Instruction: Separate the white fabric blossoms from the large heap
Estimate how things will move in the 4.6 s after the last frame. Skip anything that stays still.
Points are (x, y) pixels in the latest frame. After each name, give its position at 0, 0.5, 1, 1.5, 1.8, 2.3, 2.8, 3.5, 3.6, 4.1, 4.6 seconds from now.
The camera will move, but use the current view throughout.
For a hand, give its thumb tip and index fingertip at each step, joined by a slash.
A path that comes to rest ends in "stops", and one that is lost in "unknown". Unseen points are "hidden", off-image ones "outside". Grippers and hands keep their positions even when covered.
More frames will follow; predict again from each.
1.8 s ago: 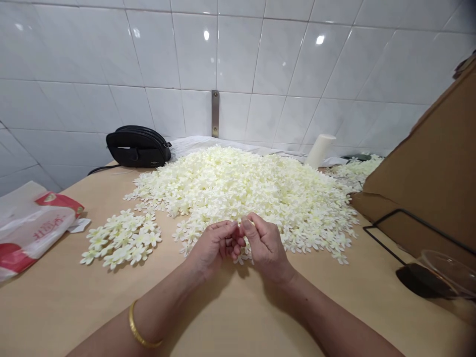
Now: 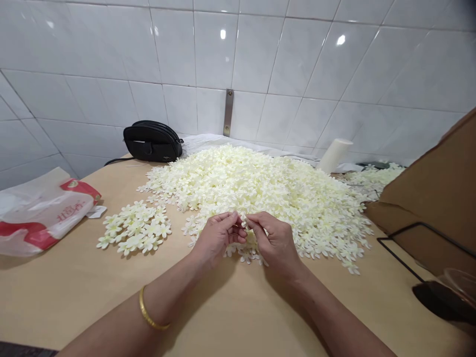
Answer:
white fabric blossom: (242, 219) (242, 219) (242, 219) (245, 221) (245, 223) (243, 219) (245, 220) (249, 267) (254, 268) (258, 269) (258, 269)
white fabric blossom: hidden hidden hidden hidden hidden hidden hidden (256, 212) (254, 213) (247, 222) (248, 222)
left hand: (241, 213)/(241, 222) (244, 217)/(242, 222) (244, 216)/(243, 223) (245, 220)/(244, 226) (246, 218)/(244, 226) (242, 213)/(243, 227) (248, 221)/(245, 228) (250, 261)/(250, 268) (253, 258)/(251, 263) (250, 225)/(249, 232) (251, 224)/(252, 229)
right hand: (252, 223)/(243, 223) (252, 223)/(242, 224) (251, 223)/(242, 226) (252, 222)/(245, 228) (253, 221)/(245, 227) (253, 226)/(241, 225) (255, 225)/(245, 229) (263, 212)/(260, 215) (262, 213)/(257, 216) (256, 223)/(247, 225) (255, 221)/(247, 224)

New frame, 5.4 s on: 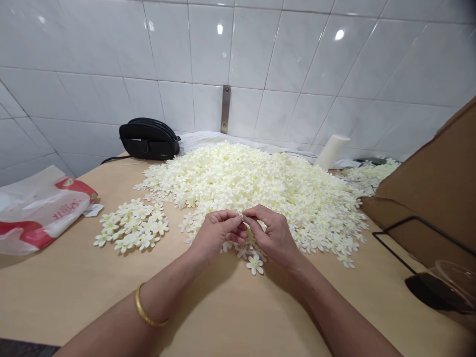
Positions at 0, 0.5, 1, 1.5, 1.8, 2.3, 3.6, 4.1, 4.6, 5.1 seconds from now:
white fabric blossom: (242, 216) (242, 216) (242, 216) (249, 209) (249, 212) (253, 215) (241, 215) (241, 216) (271, 201) (269, 201)
left hand: (244, 218)/(245, 223) (245, 219)/(246, 223) (245, 219)/(244, 223) (251, 212)/(246, 219) (252, 219)/(247, 229) (250, 219)/(249, 226) (245, 219)/(244, 223) (241, 220)/(240, 225) (233, 220)/(230, 226) (213, 175)/(209, 178)
right hand: (250, 219)/(241, 219) (250, 218)/(241, 219) (250, 219)/(241, 219) (258, 207)/(249, 207) (253, 210)/(254, 211) (255, 209)/(257, 211) (248, 219)/(238, 225) (246, 219)/(239, 228) (278, 198)/(272, 202) (276, 198)/(270, 202)

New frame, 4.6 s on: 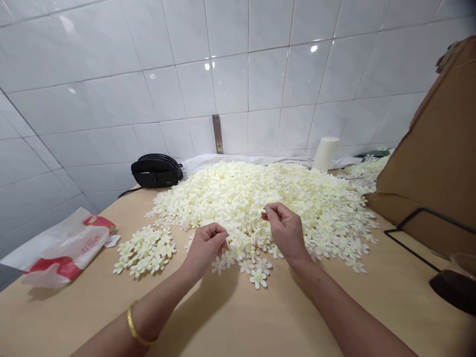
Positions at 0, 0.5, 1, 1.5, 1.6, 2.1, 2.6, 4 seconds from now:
white fabric blossom: (261, 212) (259, 212) (256, 215) (233, 227) stops
left hand: (228, 234)/(226, 240) (207, 195)/(204, 198) (215, 201)/(214, 205) (235, 227)/(238, 230) (234, 229)/(236, 232) (233, 232)/(233, 236) (232, 237)/(232, 239) (232, 232)/(232, 238)
right hand: (266, 208)/(262, 212) (265, 209)/(262, 213) (260, 213)/(257, 217) (242, 234)/(231, 231) (242, 233)/(232, 229) (239, 234)/(229, 233) stops

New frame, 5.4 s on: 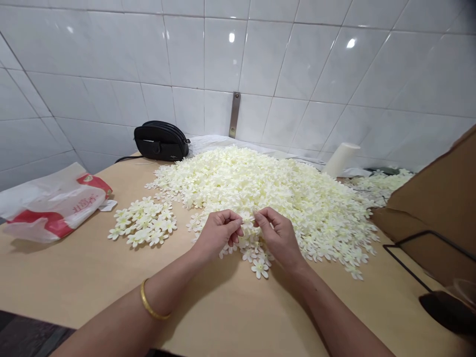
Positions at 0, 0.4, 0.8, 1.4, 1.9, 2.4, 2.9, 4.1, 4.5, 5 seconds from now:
white fabric blossom: (250, 219) (261, 214) (261, 214) (242, 226) (244, 240) (247, 238) (240, 239) hidden hidden hidden
left hand: (246, 220)/(242, 225) (209, 211)/(204, 216) (209, 209)/(206, 210) (221, 228)/(230, 230) (229, 241)/(246, 231) (238, 239)/(239, 245) (237, 227)/(230, 243) (217, 197)/(215, 196) (244, 262)/(245, 266) (253, 320)/(254, 324)
right hand: (259, 214)/(258, 226) (266, 213)/(267, 222) (267, 214)/(267, 222) (257, 222)/(248, 226) (252, 234)/(252, 245) (261, 217)/(252, 232) (253, 225)/(245, 233) (268, 212)/(263, 207) (278, 212)/(270, 212) (272, 283)/(261, 277)

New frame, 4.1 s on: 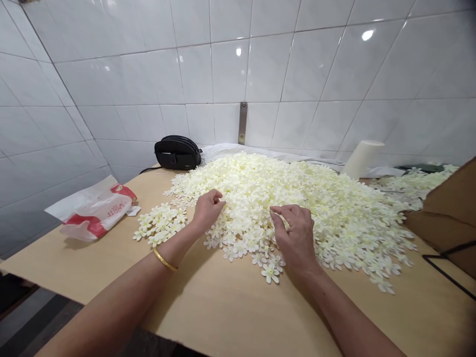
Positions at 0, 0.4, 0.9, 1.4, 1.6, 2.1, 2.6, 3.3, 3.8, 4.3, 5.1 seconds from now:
white fabric blossom: (271, 272) (271, 272) (268, 270) (273, 288) stops
left hand: (226, 201)/(224, 200) (250, 263)/(253, 267) (260, 319)/(262, 324) (267, 257)/(265, 266) (269, 240)/(269, 250) (262, 241)/(260, 252) (223, 212)/(230, 200) (226, 203)/(232, 204) (225, 202)/(226, 191) (223, 204)/(224, 196) (223, 206)/(225, 199)
right hand: (276, 214)/(270, 210) (285, 214)/(277, 215) (281, 286)/(270, 280) (288, 305)/(279, 287) (298, 289)/(288, 278) (270, 269)/(275, 280) (262, 208)/(263, 213) (243, 207)/(236, 193) (249, 185)/(251, 192) (272, 170)/(275, 175) (279, 239)/(276, 250)

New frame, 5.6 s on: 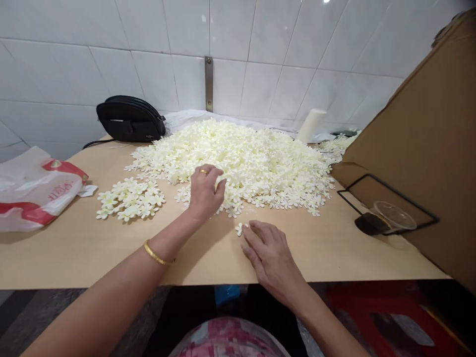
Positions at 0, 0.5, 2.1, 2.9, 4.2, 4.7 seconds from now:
white fabric blossom: (242, 229) hidden hidden (227, 188) (226, 194) (223, 190)
left hand: (224, 182)/(225, 177) (268, 212)/(269, 221) (222, 185)/(223, 190) (228, 183)/(230, 190) (232, 190)/(226, 197) (230, 187)/(222, 198)
right hand: (250, 247)/(242, 230) (249, 250)/(236, 231) (263, 212)/(260, 215) (235, 186)/(226, 179) (236, 194)/(232, 201) (231, 185)/(223, 190)

